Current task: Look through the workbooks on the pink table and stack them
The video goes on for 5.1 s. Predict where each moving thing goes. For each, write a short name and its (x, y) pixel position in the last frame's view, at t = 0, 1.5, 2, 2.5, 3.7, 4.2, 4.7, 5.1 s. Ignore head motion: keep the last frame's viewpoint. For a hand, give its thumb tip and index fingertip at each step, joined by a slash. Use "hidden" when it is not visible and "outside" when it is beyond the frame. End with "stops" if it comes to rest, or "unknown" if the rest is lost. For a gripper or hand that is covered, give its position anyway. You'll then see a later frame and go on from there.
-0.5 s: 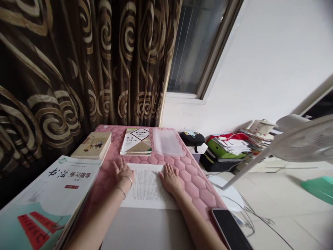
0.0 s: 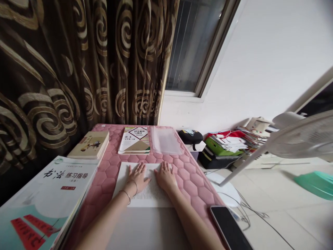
white and teal calligraphy workbook: (146, 206) hidden hidden (156, 199) (156, 190) (146, 191) (133, 193) (134, 194)

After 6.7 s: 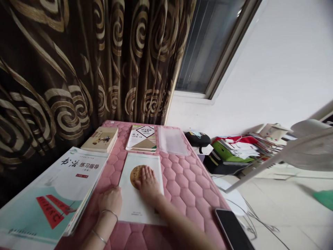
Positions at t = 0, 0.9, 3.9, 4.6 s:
white and teal calligraphy workbook: (142, 185) (142, 185) (149, 182) (149, 180)
left hand: (118, 187)/(116, 193) (138, 200)/(138, 185) (141, 183)/(140, 172) (141, 160)/(139, 152)
right hand: (136, 181)/(143, 169) (153, 203)/(152, 187) (166, 171)/(162, 167) (166, 172)/(162, 168)

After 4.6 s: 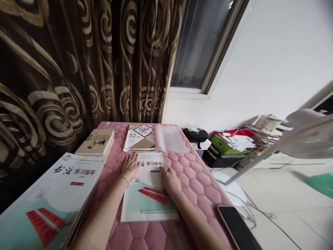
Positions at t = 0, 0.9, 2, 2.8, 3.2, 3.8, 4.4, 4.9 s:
left hand: (139, 162)/(137, 154) (149, 184)/(149, 171) (124, 205)/(131, 193) (134, 217)/(139, 213) (120, 219)/(127, 215) (121, 218)/(127, 216) (136, 218)/(140, 217) (122, 219)/(129, 215)
right hand: (165, 172)/(160, 168) (153, 161)/(156, 154) (164, 205)/(162, 189) (148, 220)/(144, 218) (174, 221)/(167, 215) (178, 220)/(169, 213) (161, 221)/(156, 215) (164, 212)/(159, 202)

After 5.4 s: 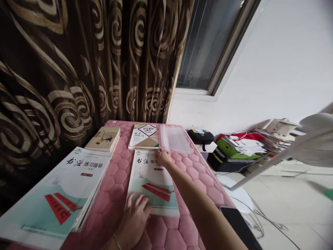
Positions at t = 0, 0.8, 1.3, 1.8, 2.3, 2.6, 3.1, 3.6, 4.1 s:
white and teal calligraphy workbook: (152, 180) (151, 196) (154, 168) stops
left hand: (148, 212)/(152, 209) (120, 212)/(120, 196) (127, 162)/(128, 157) (124, 176)/(124, 172) (129, 183)/(130, 181) (118, 183)/(119, 184) (147, 184)/(151, 182) (126, 183)/(127, 180) (120, 182)/(125, 181)
right hand: (156, 155)/(156, 153) (176, 171)/(176, 171) (181, 173)/(181, 177) (181, 172)/(181, 175) (183, 187)/(180, 183) (185, 187)/(180, 184) (151, 187)/(150, 180) (182, 186)/(179, 183) (186, 186)/(180, 183)

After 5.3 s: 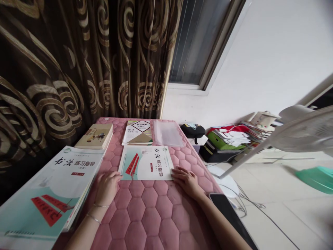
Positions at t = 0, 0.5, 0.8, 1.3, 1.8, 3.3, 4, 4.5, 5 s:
white and teal calligraphy workbook: (146, 162) (145, 162) (144, 163) (147, 178) (145, 187) (144, 160) stops
left hand: (114, 180)/(123, 178) (143, 179)/(146, 180) (155, 179)/(155, 181) (139, 196)/(142, 198) (118, 180)/(124, 179) (129, 155)/(125, 153) (132, 184)/(136, 172) (136, 186)/(141, 183) (123, 186)/(128, 185)
right hand: (175, 178)/(171, 175) (163, 162)/(159, 161) (152, 152)/(150, 150) (156, 160)/(158, 160) (165, 184)/(169, 184) (159, 159)/(158, 154) (159, 167)/(156, 160) (140, 190)/(140, 184) (165, 185)/(160, 183)

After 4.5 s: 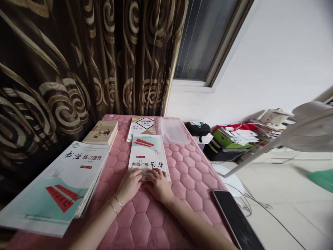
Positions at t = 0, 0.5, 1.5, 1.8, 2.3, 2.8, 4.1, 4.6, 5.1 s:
white and teal calligraphy workbook: (148, 156) (148, 156) (148, 156) (148, 156) (148, 156) (148, 156) (150, 165) (149, 158) (147, 159)
left hand: (140, 180)/(146, 178) (128, 179)/(133, 179) (139, 180)/(140, 180) (128, 179)/(133, 180) (144, 180)/(146, 180) (127, 179)/(130, 180) (133, 147)/(136, 146) (134, 144)/(137, 143) (136, 182)/(140, 171)
right hand: (144, 184)/(145, 179) (168, 180)/(164, 178) (156, 180)/(152, 178) (170, 180)/(166, 177) (153, 182)/(152, 176) (169, 178)/(165, 175) (169, 175)/(164, 166) (167, 170)/(163, 163) (167, 170)/(163, 163)

